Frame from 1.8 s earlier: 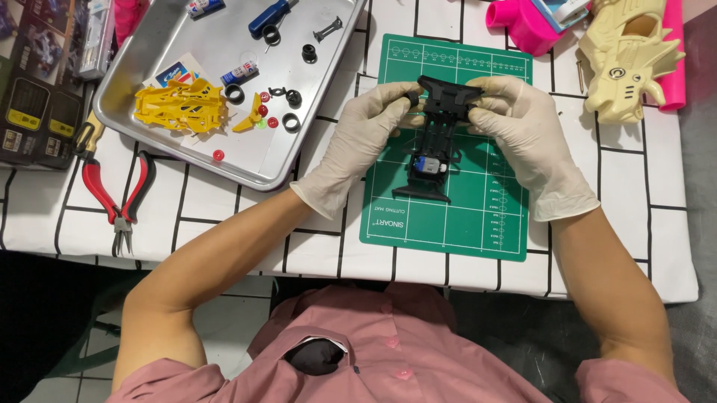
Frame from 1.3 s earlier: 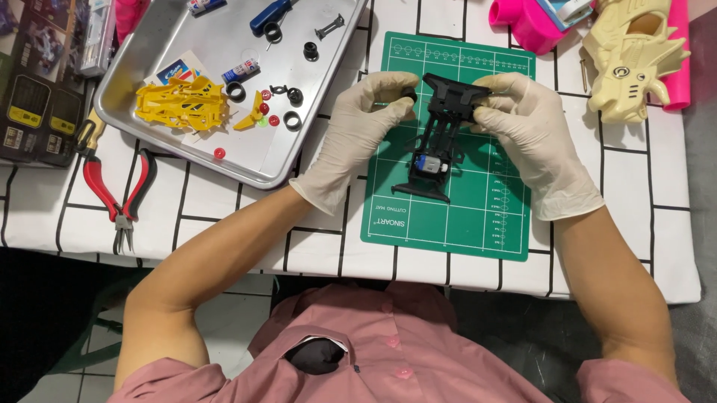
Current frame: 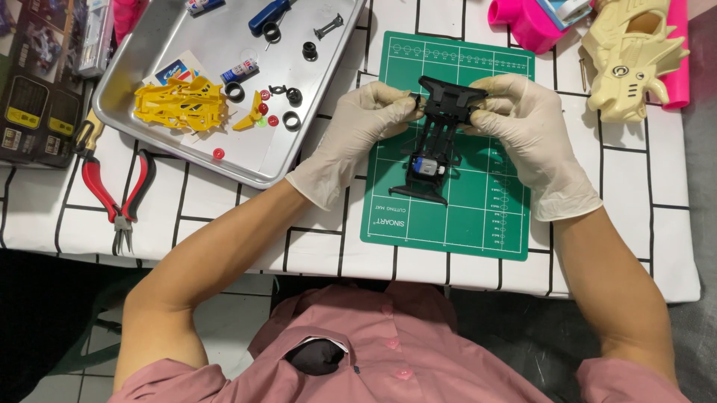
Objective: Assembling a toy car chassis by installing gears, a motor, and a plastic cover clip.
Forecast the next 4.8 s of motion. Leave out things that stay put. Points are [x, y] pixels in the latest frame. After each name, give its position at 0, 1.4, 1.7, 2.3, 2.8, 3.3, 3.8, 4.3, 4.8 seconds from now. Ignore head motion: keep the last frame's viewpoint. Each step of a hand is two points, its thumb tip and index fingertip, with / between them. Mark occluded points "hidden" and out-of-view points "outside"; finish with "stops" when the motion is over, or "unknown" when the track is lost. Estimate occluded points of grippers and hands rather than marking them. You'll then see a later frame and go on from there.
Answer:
black toy car chassis with motor: [436, 140] [438, 146] [437, 145] [439, 149] [438, 155] [437, 157] stops
small black wheel hub: [417, 103] [415, 114] [415, 112] [416, 116] [414, 124] stops
left hand: [414, 104]/[407, 104] [419, 111]/[419, 100] [417, 108]/[416, 97] [421, 113]/[421, 101] [419, 118]/[420, 108] stops
right hand: [470, 119]/[475, 89] [470, 119]/[472, 91] [473, 118]/[468, 91] [462, 121]/[463, 100] [454, 124]/[459, 104] [454, 126]/[458, 106] [451, 127]/[456, 109] stops

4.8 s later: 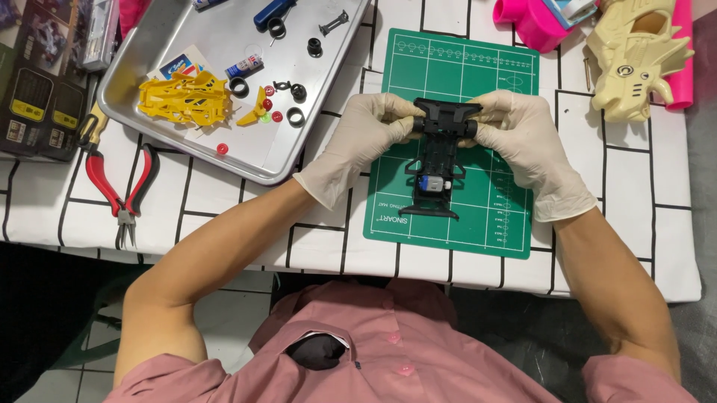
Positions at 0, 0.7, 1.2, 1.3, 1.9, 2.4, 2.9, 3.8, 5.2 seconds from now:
black toy car chassis with motor: [438, 158] [436, 160] [437, 157] [440, 154] [439, 151] [440, 151] [436, 150] [451, 151] [466, 154]
small black wheel hub: [418, 125] [417, 128] [418, 124] [422, 120] hidden hidden hidden [432, 116] [447, 120]
black rubber tire: [296, 116] [296, 116] [296, 116] [296, 116] [296, 116] [296, 116] [296, 116] [296, 116] [428, 112]
left hand: [424, 121]/[424, 111] [422, 123]/[424, 113] [420, 120]/[424, 109] [420, 119]/[424, 107] [433, 122]/[425, 103] [437, 120]/[427, 107] [429, 111]/[422, 106] [315, 84]/[305, 92] [430, 122]/[431, 102]
right hand: [452, 126]/[457, 109] [451, 128]/[456, 110] [454, 127]/[459, 110] [455, 125]/[460, 108] [463, 132]/[461, 100] [464, 135]/[464, 101] [463, 130]/[462, 97] [464, 125]/[468, 98] [449, 128]/[464, 89]

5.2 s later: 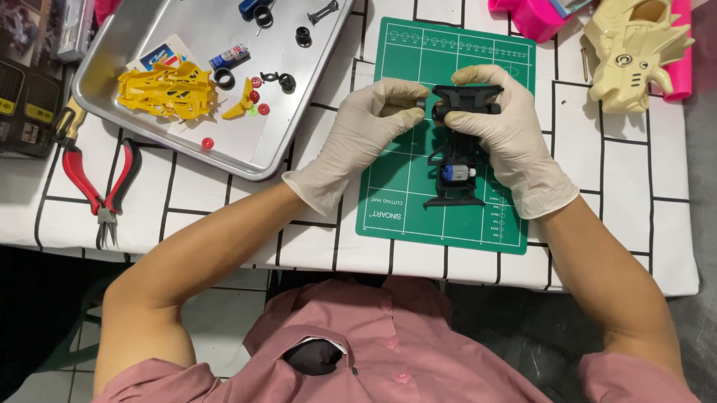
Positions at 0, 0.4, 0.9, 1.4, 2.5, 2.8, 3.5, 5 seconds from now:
black toy car chassis with motor: [460, 148] [458, 146] [459, 147] [458, 149] [451, 144] [452, 139] [448, 142] [455, 115]
black rubber tire: [421, 104] [431, 110] [433, 110] [433, 113] [431, 103] [431, 97] [427, 99] [444, 70]
left hand: [423, 114]/[425, 93] [430, 121]/[427, 100] [435, 120]/[431, 97] [439, 123]/[432, 99] [433, 111]/[425, 90] [434, 105]/[430, 86] [428, 106]/[420, 88] [444, 65]/[445, 56]
right hand: [443, 120]/[459, 80] [440, 120]/[454, 78] [433, 118]/[454, 75] [428, 123]/[453, 81] [426, 110]/[455, 77] [425, 104]/[456, 73] [429, 104]/[457, 78] [441, 77]/[471, 58]

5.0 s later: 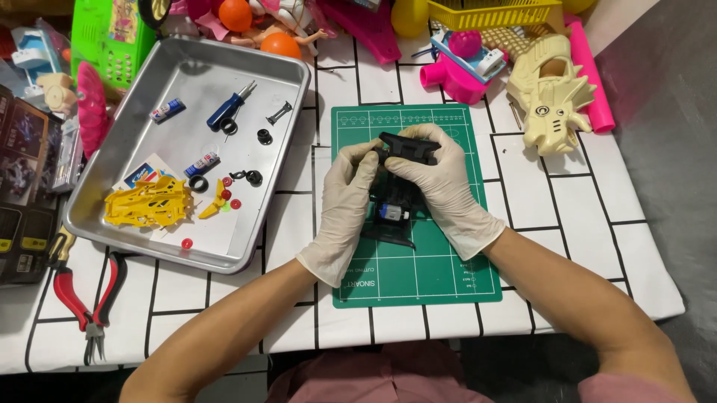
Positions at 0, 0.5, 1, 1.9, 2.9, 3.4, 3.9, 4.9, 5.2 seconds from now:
left hand: [377, 151]/[379, 141] [374, 150]/[378, 141] [385, 158]/[380, 141] stops

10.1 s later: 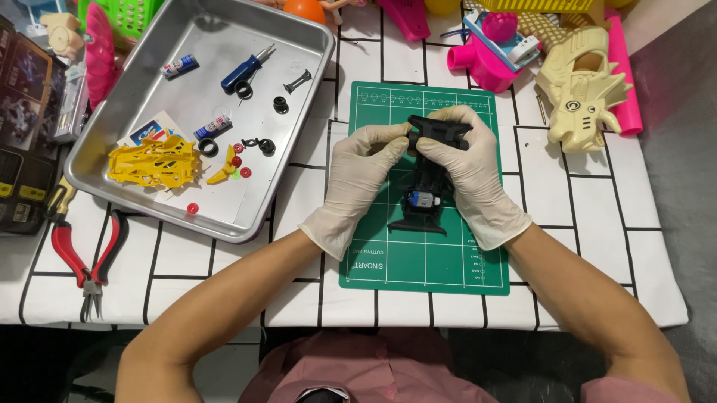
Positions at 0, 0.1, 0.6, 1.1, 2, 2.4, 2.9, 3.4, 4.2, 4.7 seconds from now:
black toy car chassis with motor: [428, 176] [427, 174] [430, 174] [432, 179] [433, 177] [429, 174] [427, 176] [424, 173] [421, 169] [412, 169]
left hand: [412, 139]/[408, 126] [413, 137]/[408, 124] [414, 142]/[408, 125] [413, 152]/[406, 136] [416, 150]/[409, 131] [415, 143]/[406, 123] [412, 141]/[404, 125] [405, 138]/[389, 114] [404, 133]/[392, 113] [396, 136]/[390, 102]
right hand: [405, 142]/[428, 120] [405, 141]/[429, 118] [411, 142]/[435, 111] [407, 148]/[432, 116] [412, 148]/[435, 109] [431, 131]/[437, 100] [426, 137]/[435, 102] [421, 142]/[433, 97] [415, 158]/[438, 96] [421, 142]/[433, 101]

